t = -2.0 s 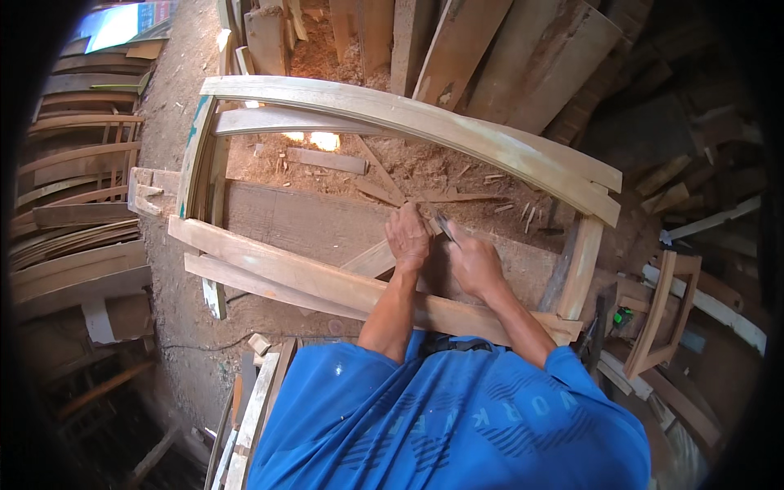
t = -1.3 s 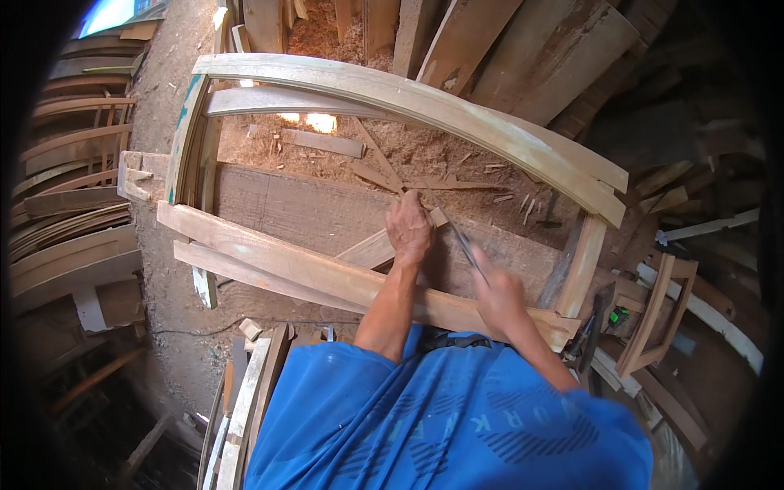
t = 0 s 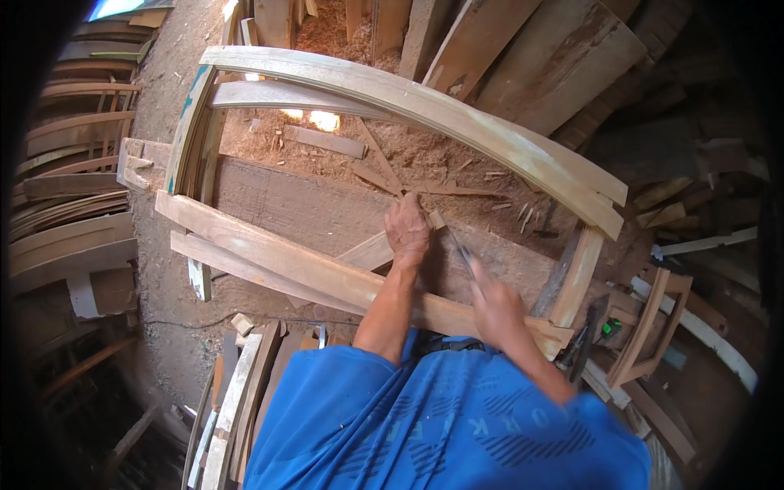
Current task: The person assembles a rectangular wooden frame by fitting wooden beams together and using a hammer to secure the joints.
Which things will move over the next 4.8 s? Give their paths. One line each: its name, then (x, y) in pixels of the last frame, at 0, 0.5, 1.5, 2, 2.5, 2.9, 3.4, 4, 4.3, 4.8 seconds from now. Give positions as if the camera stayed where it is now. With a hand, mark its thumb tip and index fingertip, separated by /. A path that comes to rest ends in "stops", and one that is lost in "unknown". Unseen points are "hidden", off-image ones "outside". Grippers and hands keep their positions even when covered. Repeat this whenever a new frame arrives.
hand saw with dark handle: (462, 252) (448, 224) (439, 216) (463, 251) (478, 269) (471, 259) (481, 282) (440, 227) (484, 287) (480, 280)
left hand: (419, 210)/(416, 200) (417, 209)/(414, 197) (414, 204)/(412, 197) (405, 204)/(394, 200) (409, 205)/(402, 207) (410, 204)/(403, 206) (406, 206)/(399, 208) (403, 208)/(396, 209) (408, 206)/(399, 205) (409, 203)/(400, 204)
right hand: (476, 281)/(470, 252) (461, 257)/(458, 228) (450, 236)/(446, 216) (483, 279)/(475, 256) (488, 294)/(484, 270) (483, 283)/(476, 259) (488, 301)/(483, 278) (455, 263)/(450, 244) (493, 308)/(486, 286) (495, 311)/(492, 288)

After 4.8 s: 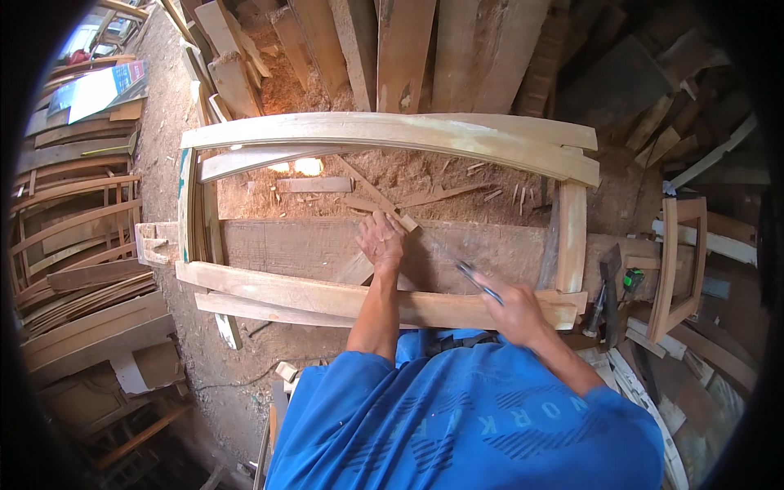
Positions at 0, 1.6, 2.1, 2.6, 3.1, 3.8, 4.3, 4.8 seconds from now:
hand saw with dark handle: (461, 266) (631, 251) (644, 250) (636, 239) (639, 244) (592, 255) (605, 265) (605, 265)
short wooden beam with tenons: (358, 268) (338, 238) (305, 207) (344, 219) (435, 220) (456, 238) (503, 245) (542, 243)
left hand: (390, 216)/(384, 219) (364, 210)/(348, 183) (326, 186)/(300, 166) (344, 183)/(313, 134) (354, 212)/(294, 121) (364, 203)/(336, 154) (383, 184)/(376, 170) (419, 212)/(416, 211)
right hand: (484, 292)/(475, 270) (621, 291)/(631, 272) (630, 289)/(641, 272) (630, 285)/(637, 277) (633, 274)/(630, 272) (593, 291)/(605, 280) (569, 310)/(591, 269) (625, 268)/(610, 264)

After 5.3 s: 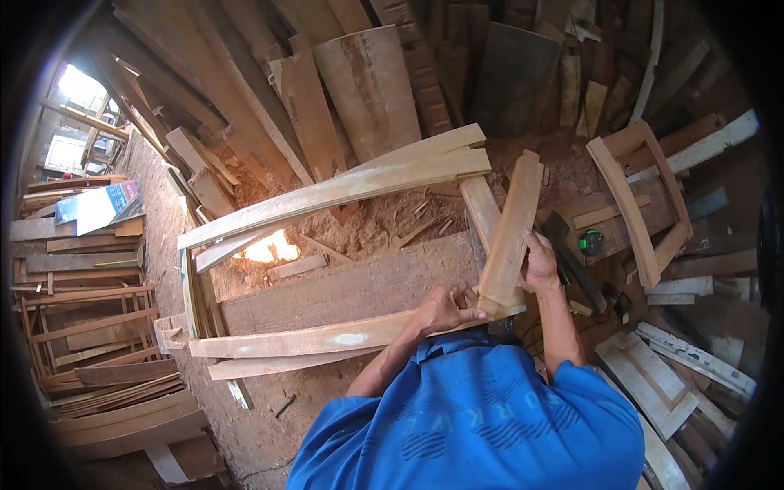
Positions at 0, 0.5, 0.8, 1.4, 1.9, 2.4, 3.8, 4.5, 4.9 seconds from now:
short wooden beam with tenons: (512, 233) (526, 246) (497, 252) (482, 235) (483, 222) (481, 202) stops
left hand: (479, 312)/(471, 294) (439, 210)/(434, 162) (421, 188)/(431, 153) (417, 185)/(427, 148) (447, 173)/(436, 143) (440, 158)/(422, 135) (467, 329)/(471, 291) (374, 175)/(360, 141) (381, 182)/(367, 148)
right hand: (525, 230)/(512, 224) (538, 254)/(528, 252) (505, 261)/(510, 259) (489, 242)/(495, 242) (469, 248)/(497, 216) (466, 223)/(490, 194) (461, 221)/(484, 195) (463, 227)/(489, 201) (468, 230)/(494, 204)

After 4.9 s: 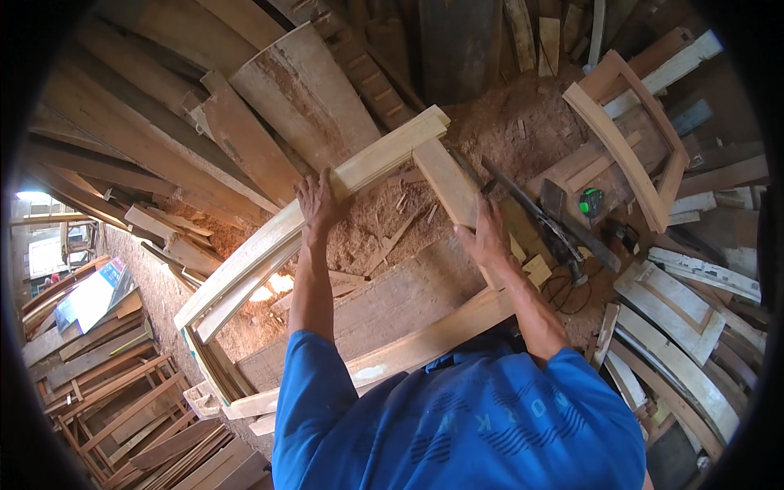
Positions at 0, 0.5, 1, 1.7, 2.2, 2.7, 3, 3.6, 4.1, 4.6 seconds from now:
short wooden beam with tenons: (463, 206) (474, 222) (474, 222) (474, 222) (467, 212) (465, 211) (464, 209) (470, 222) stops
long rectangular wooden frame: (301, 211) (301, 208) (306, 212) (300, 217) (302, 219) (308, 214) (309, 213) (314, 209) stops
left hand: (351, 198)/(325, 167) (352, 195)/(332, 166) (358, 205)/(341, 173) (351, 203)/(336, 169) (353, 204)/(340, 170) (417, 171)/(396, 135) (412, 171)/(393, 141) (393, 180)/(374, 148) stops
right hand: (459, 228)/(479, 191) (551, 246)/(567, 234) (560, 264)/(566, 255) (521, 256)/(544, 239) (468, 244)/(493, 214) (468, 244)/(495, 216) (465, 245)/(492, 217) (542, 293)/(550, 292) (529, 301)/(537, 303) (517, 312)/(524, 281)

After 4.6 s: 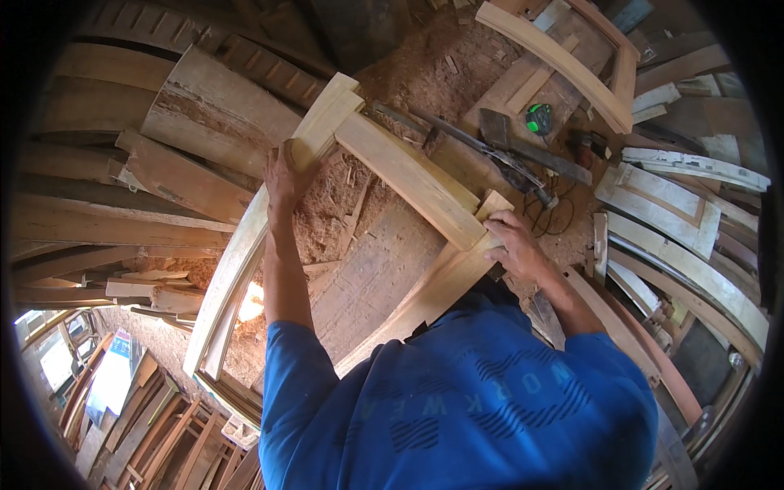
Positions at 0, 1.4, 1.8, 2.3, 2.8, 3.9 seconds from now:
left hand: (319, 162)/(293, 139) (454, 255)/(475, 216) (331, 140)/(292, 122) (325, 141)/(294, 126) (338, 142)/(303, 121) (473, 270)/(470, 249)
right hand: (490, 258)/(488, 223) (486, 253)/(496, 237) (493, 251)/(503, 250) (498, 252)/(513, 244) (454, 235)/(471, 187) (430, 210)/(436, 171)

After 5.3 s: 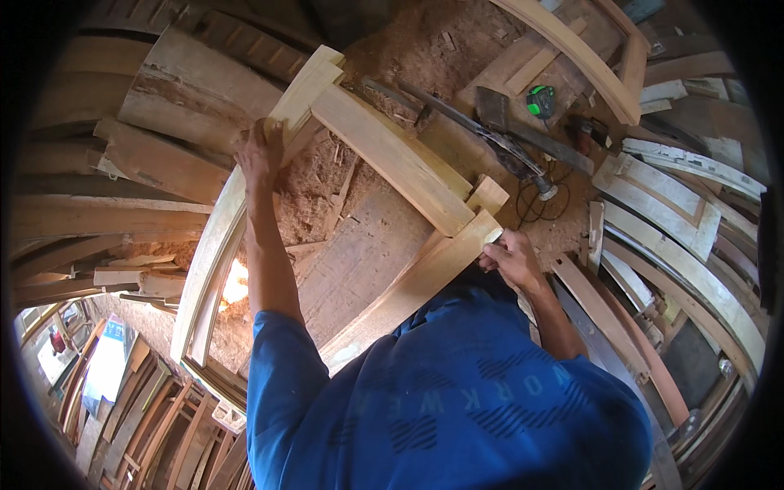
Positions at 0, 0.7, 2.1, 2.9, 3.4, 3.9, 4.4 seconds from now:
short wooden beam with tenons: (393, 158) (393, 158) (393, 158) (393, 158) (400, 153) (413, 136) (415, 137)
long rectangular wooden frame: (233, 202) (235, 202) (231, 212) (233, 214) (220, 243) (217, 251) (227, 262)
left hand: (278, 125)/(264, 119) (284, 127)/(266, 122) (293, 126)/(270, 113) (305, 122)/(273, 115) (256, 227)/(211, 224) (235, 255)/(205, 241) (240, 272)/(210, 248)
right hand: (485, 245)/(487, 246) (487, 250)/(494, 251) (485, 219)/(480, 203) (489, 192)/(487, 166) (416, 187)/(418, 128) (436, 167)/(429, 112) (442, 164)/(428, 110)

